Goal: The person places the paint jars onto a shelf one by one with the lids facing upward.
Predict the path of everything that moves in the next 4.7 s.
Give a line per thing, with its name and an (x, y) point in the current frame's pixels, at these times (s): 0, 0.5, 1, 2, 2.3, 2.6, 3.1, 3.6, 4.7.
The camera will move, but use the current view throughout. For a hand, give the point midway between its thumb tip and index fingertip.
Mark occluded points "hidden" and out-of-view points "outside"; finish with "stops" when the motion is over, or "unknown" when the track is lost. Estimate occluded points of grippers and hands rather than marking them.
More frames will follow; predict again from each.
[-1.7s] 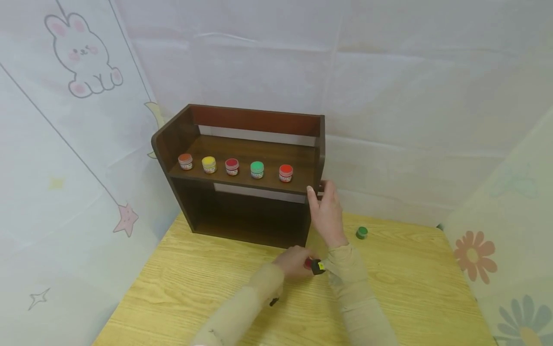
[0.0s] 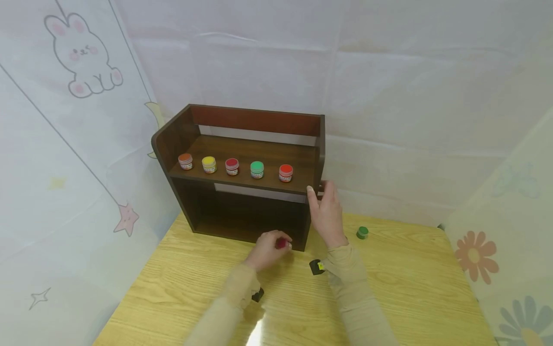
magenta paint jar: (282, 244) (263, 231) (244, 221) (210, 215) (207, 223) (207, 224) (206, 221) (207, 220) hidden
left hand: (297, 245) (277, 230) (254, 220) (216, 214) (211, 221) (211, 224) (209, 224) (210, 221) (216, 195)

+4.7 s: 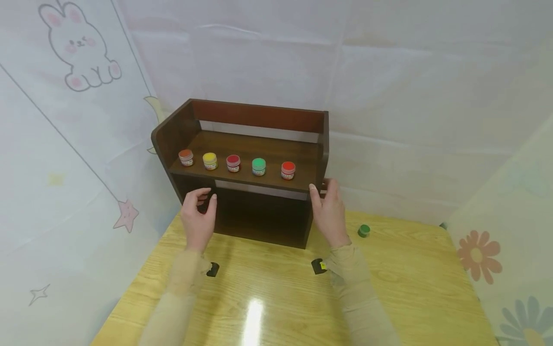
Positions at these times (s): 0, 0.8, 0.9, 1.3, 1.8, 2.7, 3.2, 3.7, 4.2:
left hand: (217, 193) (174, 163) (174, 163) (172, 164) (173, 164) stops
right hand: (322, 183) (322, 183) (323, 184) (328, 188) (342, 194) (374, 228) (372, 275) (370, 303) (366, 308)

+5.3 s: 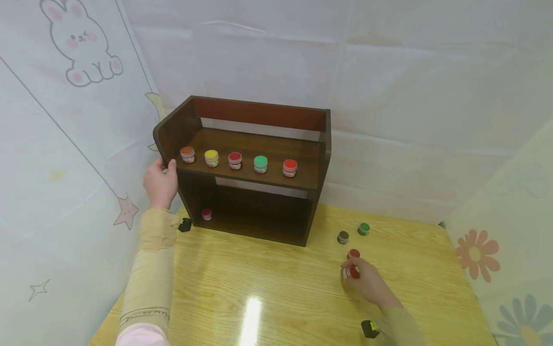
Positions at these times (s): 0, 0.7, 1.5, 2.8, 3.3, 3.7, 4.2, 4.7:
dark red paint jar: (351, 273) (329, 256) (301, 253) (266, 229) (262, 226) (247, 221) (243, 221) (233, 220)
right hand: (351, 276) (324, 259) (299, 258) (267, 230) (269, 228) (254, 231) (251, 226) (241, 223)

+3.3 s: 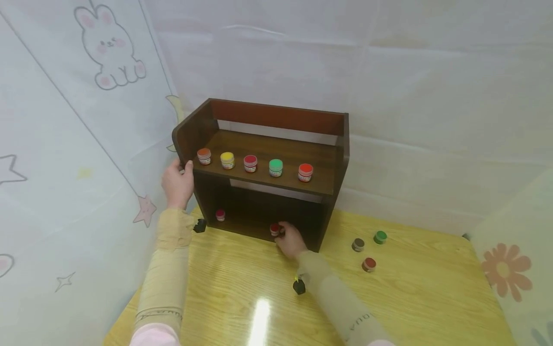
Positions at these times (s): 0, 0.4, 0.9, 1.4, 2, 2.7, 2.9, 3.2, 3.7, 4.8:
dark red paint jar: (275, 230) (261, 224) (256, 224) (246, 223) (242, 220) stops
right hand: (283, 232) (267, 234) (264, 229) (254, 226) (248, 229) (247, 226) (251, 232) (282, 234) (366, 225) (391, 243)

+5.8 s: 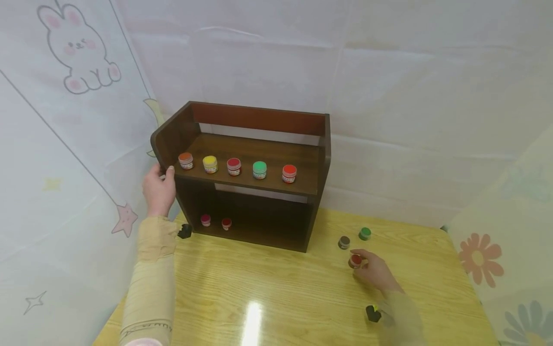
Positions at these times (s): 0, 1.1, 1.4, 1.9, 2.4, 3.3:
dark red paint jar: (355, 260) (360, 263) (361, 262) (361, 259) (357, 246) (341, 232)
right hand: (361, 264) (361, 264) (362, 262) (361, 260) (360, 246) (343, 234)

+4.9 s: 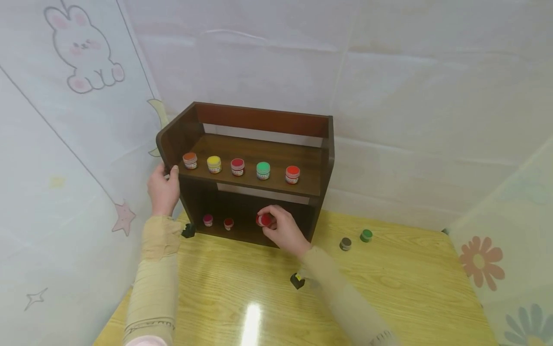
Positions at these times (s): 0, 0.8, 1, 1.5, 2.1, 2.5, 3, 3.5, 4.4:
dark red paint jar: (265, 220) (260, 223) (259, 228) (257, 229) (249, 226) stops
right hand: (266, 222) (261, 226) (260, 229) (258, 229) (257, 229) (257, 224) (265, 221) (274, 222) (334, 220)

